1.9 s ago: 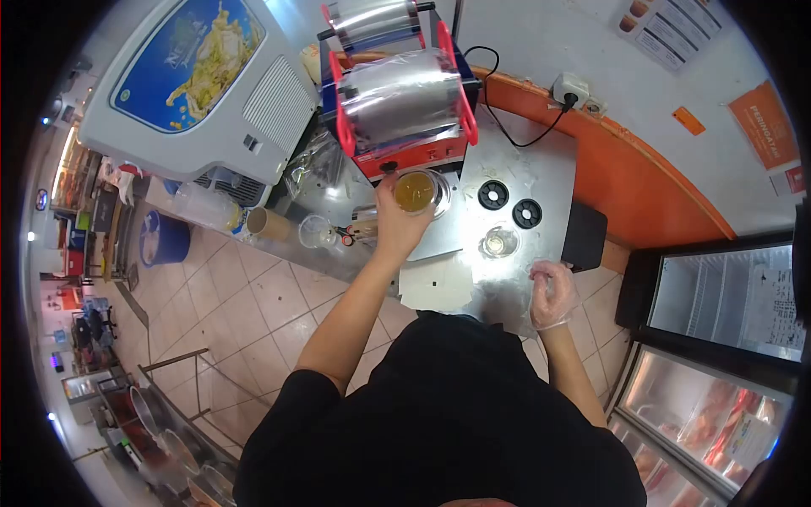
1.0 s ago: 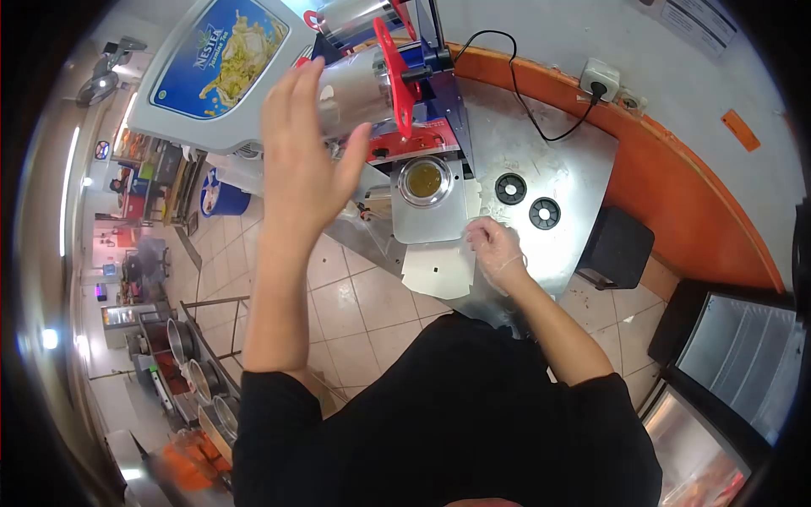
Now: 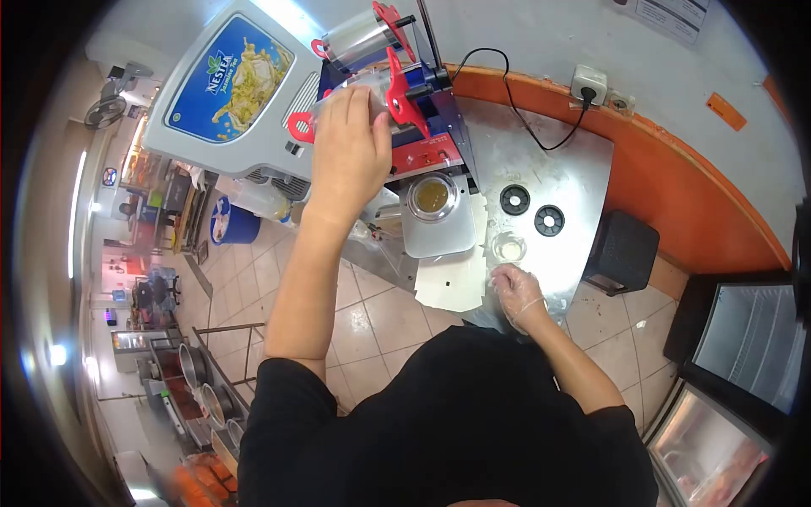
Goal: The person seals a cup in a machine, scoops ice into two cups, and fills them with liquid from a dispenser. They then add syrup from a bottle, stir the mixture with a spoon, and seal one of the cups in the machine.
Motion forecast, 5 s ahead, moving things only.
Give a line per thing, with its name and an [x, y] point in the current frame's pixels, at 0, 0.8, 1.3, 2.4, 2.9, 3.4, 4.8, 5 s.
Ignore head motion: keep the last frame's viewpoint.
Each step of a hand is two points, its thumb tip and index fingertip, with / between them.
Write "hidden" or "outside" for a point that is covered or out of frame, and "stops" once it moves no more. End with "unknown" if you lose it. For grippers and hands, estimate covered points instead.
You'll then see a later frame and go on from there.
sliding metal tray of the cup sealer: [438, 232] [438, 232] [438, 232] [439, 232] [413, 200] hidden hidden hidden
sealer lever with black grip: [428, 30] [428, 30] [428, 30] [428, 30] [428, 30] [428, 30] [428, 30] outside
roll of clear sealing film: [360, 106] [358, 109] [365, 112] [382, 112] [374, 102] [372, 97] [382, 105] [382, 105]
left hand: [383, 113]/[369, 87] [373, 87]/[353, 96] [378, 69]/[368, 65] [362, 81]/[357, 85] [373, 71]/[360, 79] [373, 73]/[363, 81] [363, 36]/[353, 27] [362, 33]/[353, 28]
right hand: [499, 273]/[494, 271] [505, 283]/[502, 281] [486, 283]/[483, 281] [451, 250]/[449, 258] [456, 238]/[448, 245] [427, 171]/[418, 173] outside outside

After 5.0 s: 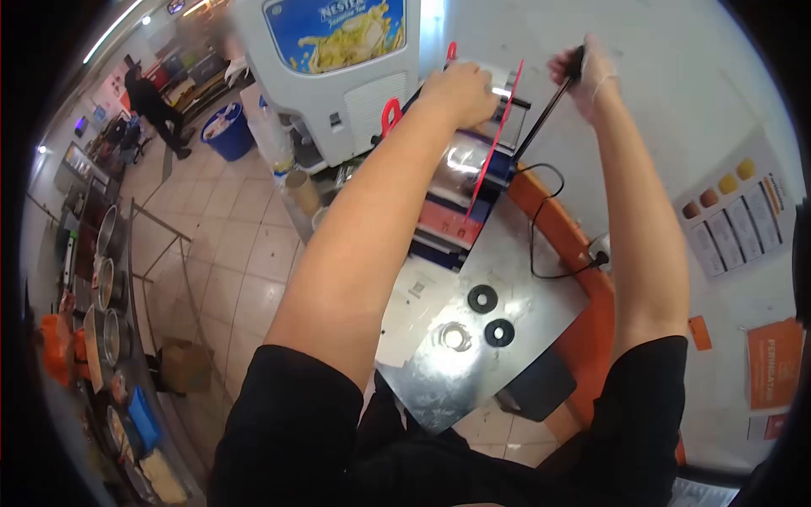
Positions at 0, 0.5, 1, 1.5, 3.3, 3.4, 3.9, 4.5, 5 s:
sliding metal tray of the cup sealer: hidden hidden hidden hidden hidden hidden hidden [409, 281] [400, 267]
sealer lever with black grip: [556, 96] [485, 248] [486, 259] [491, 255] hidden hidden hidden hidden hidden
left hand: [490, 90]/[483, 76] [488, 101]/[478, 96] [493, 104]/[484, 99] [491, 99]/[485, 91] unknown
right hand: [589, 35]/[567, 46] [503, 279]/[488, 281] [484, 306]/[475, 301] [486, 307]/[475, 302] unknown

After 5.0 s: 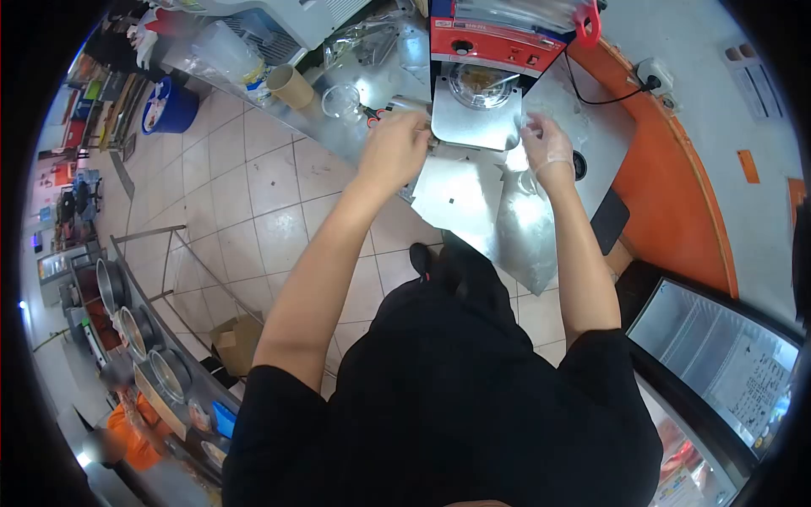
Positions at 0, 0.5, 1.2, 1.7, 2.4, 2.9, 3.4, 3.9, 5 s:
clear plastic cup of yellow drink: [479, 81] [479, 81] [479, 81] [479, 81] [479, 81] [479, 81] [480, 89] [481, 96] [485, 122]
left hand: [426, 132]/[425, 120] [461, 91]/[455, 83] [451, 110]/[446, 112] [489, 123]/[488, 119] [458, 150]/[462, 124] [465, 117]/[453, 93] [481, 109]/[446, 72] [451, 139]/[443, 135] [504, 117]/[471, 74]
right hand: [522, 125]/[527, 115] [506, 99]/[509, 95] [474, 103]/[477, 102] [502, 122]/[499, 89] [553, 94]/[561, 94] [524, 92]/[504, 94] [517, 89]/[500, 89] [516, 84]/[495, 88] [522, 89]/[501, 94]

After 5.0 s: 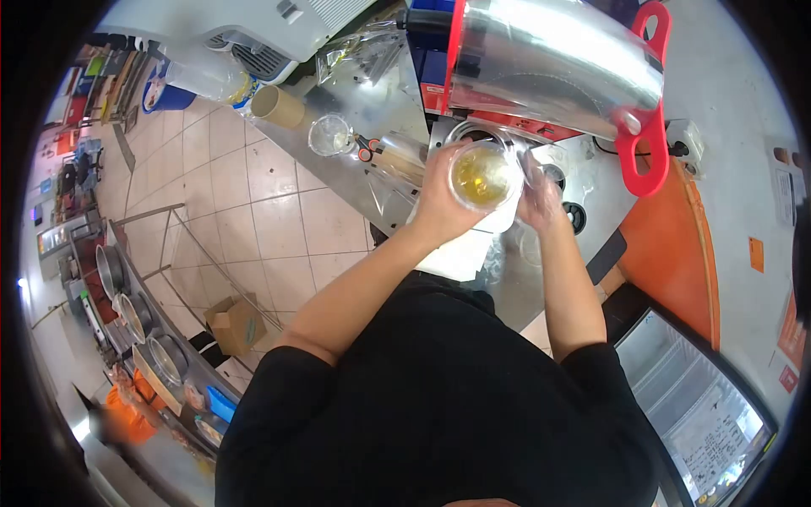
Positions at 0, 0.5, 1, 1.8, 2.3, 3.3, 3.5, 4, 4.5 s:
clear plastic cup of yellow drink: [482, 177] [388, 232] [271, 261] [169, 252] [126, 217] [89, 172] [89, 165] [78, 177] [72, 161]
left hand: [498, 194]/[468, 142] [395, 268]/[364, 218] [258, 304]/[230, 273] [144, 278]/[128, 264] [107, 223]/[97, 233] [78, 170]/[73, 177] [82, 161]/[75, 169] [73, 172]/[68, 178] [65, 158]/[63, 162]
right hand: [528, 148]/[504, 146] [570, 211]/[571, 194] [577, 281]/[588, 281] [146, 304]/[119, 287] [80, 226]/[74, 220] [64, 184]/[62, 180] [69, 184]/[68, 178] [68, 189]/[66, 190] [57, 167]/[57, 165]

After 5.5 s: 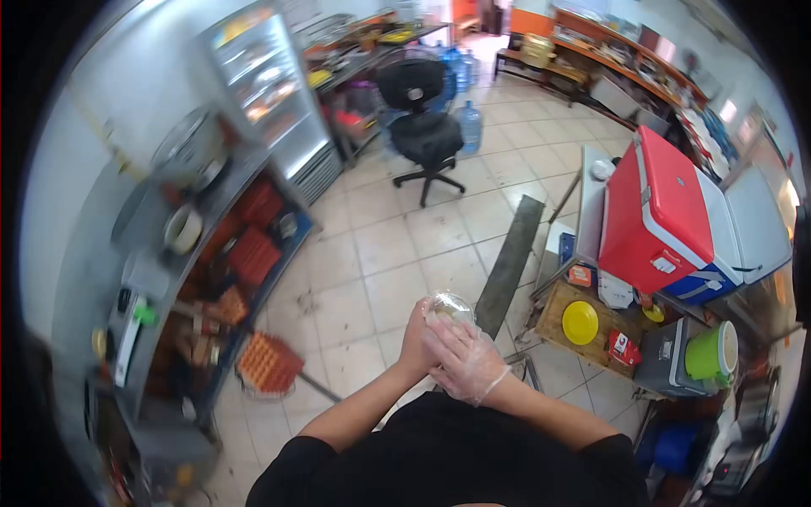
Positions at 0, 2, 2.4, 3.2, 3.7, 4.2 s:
clear plastic cup of yellow drink: [447, 317] [623, 82] [673, 101] [703, 141] [696, 149] hidden
left hand: [457, 328]/[443, 298] [624, 86]/[624, 82] [674, 105]/[675, 101] [702, 143]/[705, 143] [698, 153]/[698, 153] [658, 152]/[655, 154]
right hand: [437, 365]/[428, 328] [612, 178]/[611, 182] [625, 174]/[623, 178] [662, 153]/[657, 154] [679, 150]/[678, 155] [637, 125]/[633, 128]

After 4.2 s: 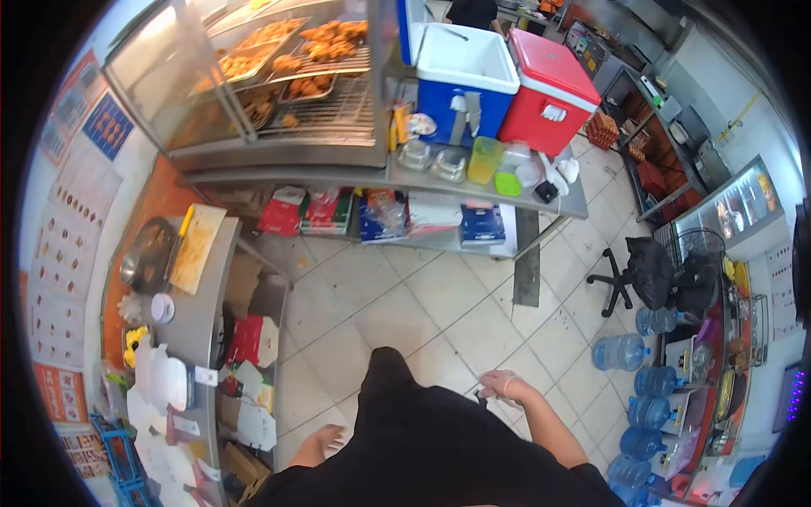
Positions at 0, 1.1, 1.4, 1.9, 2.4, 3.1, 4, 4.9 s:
left hand: [337, 425]/[338, 427] [448, 228]/[440, 236] [551, 186]/[541, 191] [636, 168]/[636, 169] [603, 226]/[600, 226] [605, 169]/[600, 170] [568, 117]/[567, 123] [561, 82]/[561, 88]
right hand: [480, 376]/[480, 377] [583, 239]/[584, 240] [598, 279]/[598, 276] [603, 368]/[600, 369] [596, 345]/[591, 348] [579, 277]/[574, 282] [604, 104]/[604, 106] [535, 21]/[535, 23]

